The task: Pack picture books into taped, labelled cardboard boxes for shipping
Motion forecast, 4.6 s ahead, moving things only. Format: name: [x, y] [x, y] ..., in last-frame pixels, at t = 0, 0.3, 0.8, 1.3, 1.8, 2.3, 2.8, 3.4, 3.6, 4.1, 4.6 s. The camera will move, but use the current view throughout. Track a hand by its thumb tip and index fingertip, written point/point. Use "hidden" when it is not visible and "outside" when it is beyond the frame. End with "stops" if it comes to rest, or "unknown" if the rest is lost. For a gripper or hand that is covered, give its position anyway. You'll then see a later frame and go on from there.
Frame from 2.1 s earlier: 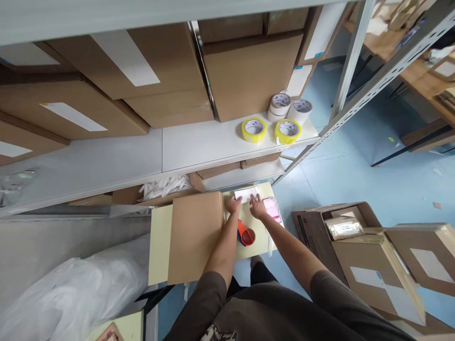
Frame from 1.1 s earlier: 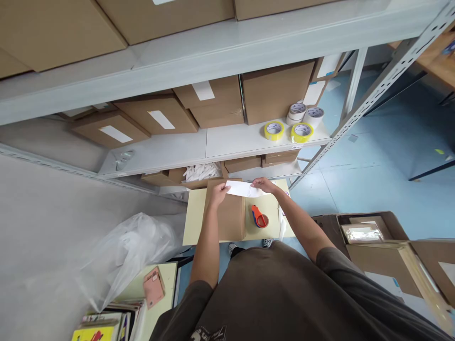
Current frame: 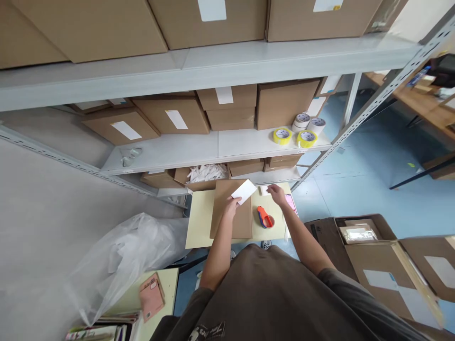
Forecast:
white adhesive label: [244, 191] [239, 194] [205, 200] [215, 210] [229, 221] [243, 227] [257, 229] [260, 229] [265, 228] [214, 188] [176, 207]
label backing paper: hidden hidden hidden hidden hidden hidden hidden hidden hidden [260, 206] [202, 185]
left hand: [243, 197]/[240, 194] [236, 202]/[234, 202] [204, 205]/[208, 203] [216, 212]/[214, 206] [229, 225]/[232, 223] [242, 229]/[244, 227] [254, 236]/[255, 232] [260, 231]/[259, 229] [266, 229]/[265, 231] [202, 191]/[206, 194] [169, 210]/[177, 212]
right hand: [268, 190]/[267, 190] [236, 197]/[240, 200] [216, 214]/[219, 216] [221, 220]/[223, 223] [230, 227]/[230, 228] [244, 233]/[242, 233] [254, 237]/[253, 238] [265, 234]/[266, 237] [267, 230]/[268, 231] [260, 209]/[267, 212] [203, 181]/[211, 182]

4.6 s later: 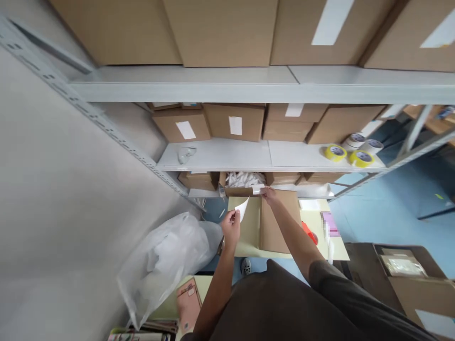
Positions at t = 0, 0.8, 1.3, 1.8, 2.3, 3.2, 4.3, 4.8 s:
white adhesive label: [242, 208] [286, 197] [302, 217] [297, 234] [294, 234] [292, 235] hidden hidden
taped cardboard box: [279, 222] [279, 222] [279, 222] [279, 222] [279, 222] [280, 217] [269, 221] [269, 225]
left hand: [238, 211]/[240, 214] [294, 215]/[289, 212] [293, 219]/[291, 222] [288, 236]/[288, 237] [288, 237]/[284, 238] [282, 233]/[278, 219] [264, 239]/[258, 230] [266, 249]/[262, 235]
right hand: [260, 186]/[266, 188] [294, 207]/[291, 211] [310, 228]/[307, 231] [303, 246]/[309, 245] [300, 248]/[306, 247] [295, 238]/[294, 228] unknown

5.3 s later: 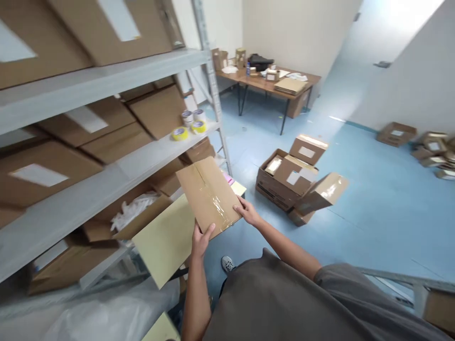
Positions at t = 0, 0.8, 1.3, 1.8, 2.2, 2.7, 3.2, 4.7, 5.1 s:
taped cardboard box: [210, 196] [337, 183] [372, 203] [362, 203] [368, 232] [368, 232] hidden hidden hidden
orange and blue tape dispenser: [217, 199] [217, 199] [217, 199] [217, 199] [217, 199] [217, 199] hidden [211, 195] [197, 180]
left hand: [215, 225]/[204, 214] [334, 188]/[328, 180] [372, 198]/[365, 193] [376, 190]/[358, 180] [356, 182]/[342, 176] [306, 171]/[298, 166] [225, 186]/[218, 183] [201, 205]/[203, 203] [182, 178]/[186, 178]
right hand: [241, 207]/[239, 194] [362, 197]/[361, 193] [403, 210]/[402, 210] [400, 211]/[398, 213] [396, 191]/[392, 188] [336, 170]/[333, 165] [251, 172]/[248, 166] [214, 201]/[214, 198] [200, 187]/[205, 184]

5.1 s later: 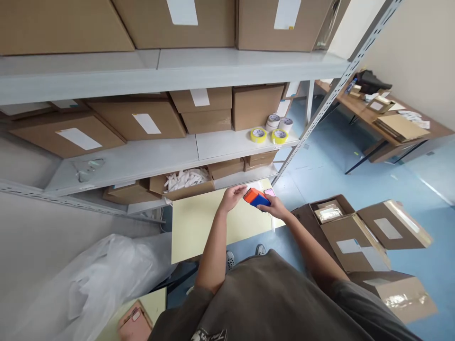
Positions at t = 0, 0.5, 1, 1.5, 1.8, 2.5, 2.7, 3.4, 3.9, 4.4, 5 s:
orange and blue tape dispenser: [257, 198] [252, 195] [241, 192] [245, 182] [237, 171] [232, 144] [230, 144] [235, 144] stops
left hand: [246, 189]/[247, 188] [240, 188]/[240, 190] [221, 183]/[224, 186] [221, 187]/[222, 179] [215, 184]/[206, 174] [214, 182]/[208, 176] [215, 178]/[211, 174] [187, 240]/[181, 233] outside outside outside
right hand: [257, 207]/[260, 203] [252, 206]/[255, 199] [242, 200]/[247, 197] [245, 188]/[247, 180] [238, 178]/[240, 174] [237, 146]/[233, 142] [236, 146]/[231, 139] [201, 207]/[192, 196] [128, 310]/[107, 304] outside outside

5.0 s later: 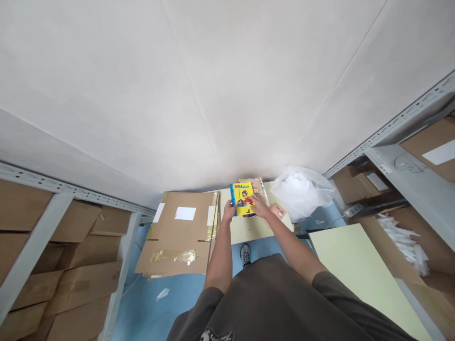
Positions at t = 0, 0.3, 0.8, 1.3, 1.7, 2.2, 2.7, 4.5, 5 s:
yellow picture book: [243, 198] [253, 191] [340, 214] outside outside outside outside [355, 235] [355, 231]
left hand: [241, 201]/[236, 201] [247, 197]/[245, 192] [330, 213]/[324, 199] outside/[442, 273] outside outside outside [341, 242]/[344, 237] [374, 251]/[380, 248]
right hand: [250, 207]/[248, 196] [265, 199]/[265, 190] [355, 232]/[353, 224] outside outside outside outside [363, 242]/[359, 239] [396, 270]/[394, 267]

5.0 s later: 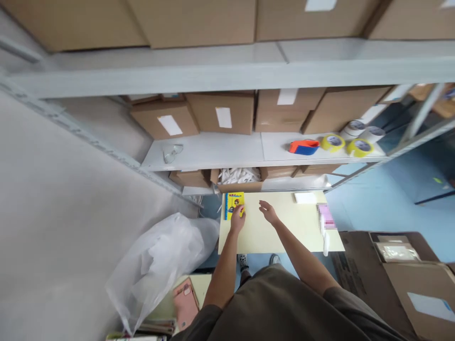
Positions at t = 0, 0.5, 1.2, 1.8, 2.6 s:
orange and blue tape dispenser: [304, 147] [304, 147] [302, 146] [312, 198] [317, 221]
left hand: [246, 212]/[245, 203] [287, 184]/[283, 174] [282, 183]/[278, 176] [276, 200]/[276, 193] [291, 219]/[291, 213]
right hand: [258, 206]/[258, 202] [313, 184]/[311, 178] [301, 152]/[301, 145] [315, 207]/[311, 202] [315, 222]/[311, 216]

